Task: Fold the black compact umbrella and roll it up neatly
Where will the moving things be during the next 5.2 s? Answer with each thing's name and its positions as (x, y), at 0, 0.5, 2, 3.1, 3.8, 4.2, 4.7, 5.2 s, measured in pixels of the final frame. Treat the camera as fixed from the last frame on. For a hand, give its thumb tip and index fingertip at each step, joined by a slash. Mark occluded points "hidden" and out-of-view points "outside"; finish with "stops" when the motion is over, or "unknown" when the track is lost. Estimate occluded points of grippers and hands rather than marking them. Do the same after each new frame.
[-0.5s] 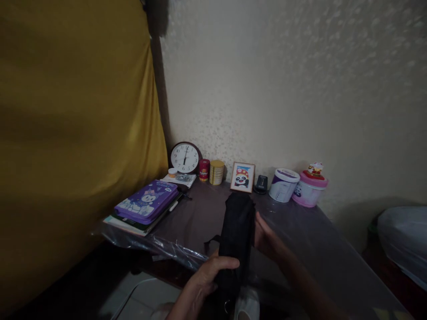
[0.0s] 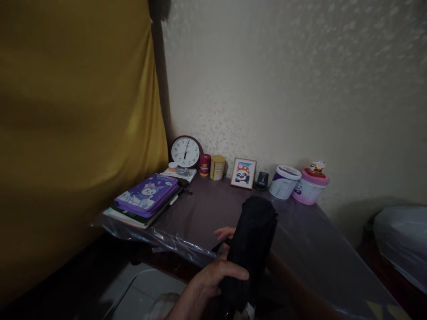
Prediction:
black compact umbrella: (250, 256) (253, 261) (231, 242) (217, 236) (216, 236) (211, 236) (218, 239) (221, 239)
left hand: (244, 277)/(248, 262) (246, 287)/(250, 266) (230, 261)/(234, 248) (219, 243)/(225, 240) (218, 239)/(221, 247) (214, 232)/(216, 237) (224, 249)/(227, 239) (227, 251)/(228, 242)
right hand: (231, 243)/(223, 240) (225, 249)/(222, 243) unknown

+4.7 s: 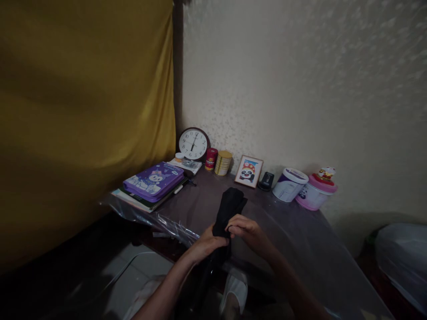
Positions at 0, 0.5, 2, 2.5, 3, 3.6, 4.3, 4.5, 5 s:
black compact umbrella: (222, 231) (224, 232) (234, 228) (245, 235) (246, 235) (244, 238) (241, 237) stops
left hand: (227, 241)/(230, 232) (229, 244)/(231, 235) (238, 253)/(232, 236) (244, 264)/(239, 232) (244, 264)/(235, 233) (239, 266)/(238, 233) (241, 256)/(235, 234) (243, 258)/(234, 232) (232, 239)/(240, 267)
right hand: (231, 228)/(226, 234) (225, 229)/(222, 231) (233, 211)/(241, 205) (254, 202)/(257, 201) (261, 203)/(264, 199) (263, 204)/(263, 205) (265, 204)/(261, 199) (259, 204)/(262, 201) (279, 200)/(258, 197)

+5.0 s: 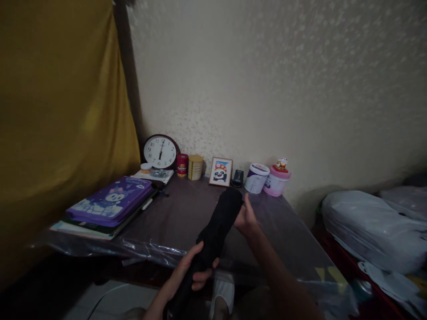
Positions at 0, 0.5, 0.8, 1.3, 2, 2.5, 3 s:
black compact umbrella: (214, 236) (217, 232) (210, 227) (214, 227) (212, 212) (206, 209) (206, 209)
left hand: (205, 242)/(215, 266) (213, 250)/(210, 240) (200, 235)/(199, 264) (215, 250)/(209, 235) (212, 242)/(203, 225) (203, 237)/(198, 234) (203, 237)/(197, 233)
right hand: (244, 193)/(227, 194) (239, 195)/(231, 196) (233, 199)/(232, 195) (221, 203)/(217, 206) (210, 213)/(219, 201) (210, 210)/(215, 214) (212, 206)/(214, 214)

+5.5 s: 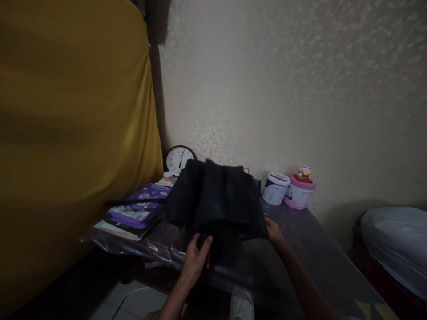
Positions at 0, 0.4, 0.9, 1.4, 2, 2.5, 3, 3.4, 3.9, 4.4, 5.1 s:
black compact umbrella: (217, 199) (221, 206) (226, 212) (238, 223) (230, 216) (222, 209) (219, 210) (232, 222) (246, 241) (254, 250) (253, 255)
left hand: (211, 236)/(207, 234) (214, 246)/(212, 239) (224, 250)/(217, 238) (223, 253)/(217, 239) (216, 249)/(211, 236) (216, 240)/(209, 233) (212, 244)/(207, 234) (213, 251)/(209, 237) (212, 264)/(213, 244) (214, 273)/(214, 251) (214, 276)/(219, 245)
right hand: (259, 222)/(259, 224) (247, 213)/(241, 209) (252, 209)/(243, 210) (274, 207)/(268, 206) (254, 219)/(252, 216) (260, 210)/(260, 208) unknown

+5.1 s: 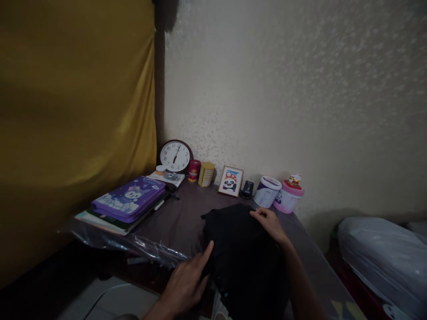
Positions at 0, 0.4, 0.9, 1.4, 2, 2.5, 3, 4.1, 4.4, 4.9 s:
black compact umbrella: (244, 255) (243, 255) (241, 254) (233, 239) (235, 247) (235, 250) (235, 251) (237, 253) (237, 255) (236, 258)
left hand: (204, 274)/(212, 243) (205, 274)/(216, 247) (202, 269)/(211, 242) (196, 257)/(201, 231) (198, 261)/(204, 235) (200, 267)/(206, 241) (202, 271)/(204, 235) (203, 274)/(208, 238) (204, 276)/(209, 240) (207, 276)/(215, 248)
right hand: (252, 212)/(255, 219) (252, 212)/(251, 208) (253, 211)/(249, 210) (262, 226)/(258, 209) (259, 222)/(257, 221) (246, 212)/(245, 214) (246, 211)/(242, 212) (249, 209)/(247, 212) (246, 209)/(244, 212) (243, 214)/(242, 217)

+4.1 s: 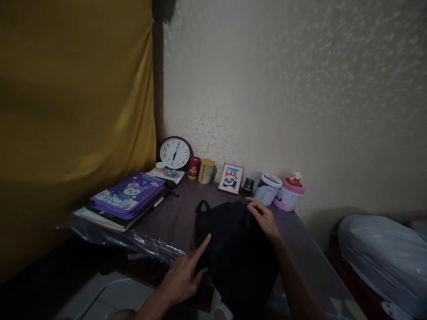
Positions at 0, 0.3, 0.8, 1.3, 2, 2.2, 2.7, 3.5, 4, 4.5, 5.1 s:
left hand: (202, 271)/(207, 236) (203, 273)/(208, 238) (206, 274)/(215, 245) (206, 274)/(217, 250) (203, 268)/(213, 246) (211, 269)/(229, 241) (207, 270)/(226, 238) (207, 267)/(223, 236) (219, 258)/(223, 237) unknown
right hand: (249, 207)/(248, 210) (246, 207)/(244, 210) (243, 212)/(242, 214) (241, 214)/(241, 217) (238, 216)/(239, 220) (237, 216)/(238, 220) (241, 213)/(239, 217) (275, 250)/(262, 232) (265, 235)/(261, 234) (251, 216)/(248, 219) (242, 217)/(240, 218)

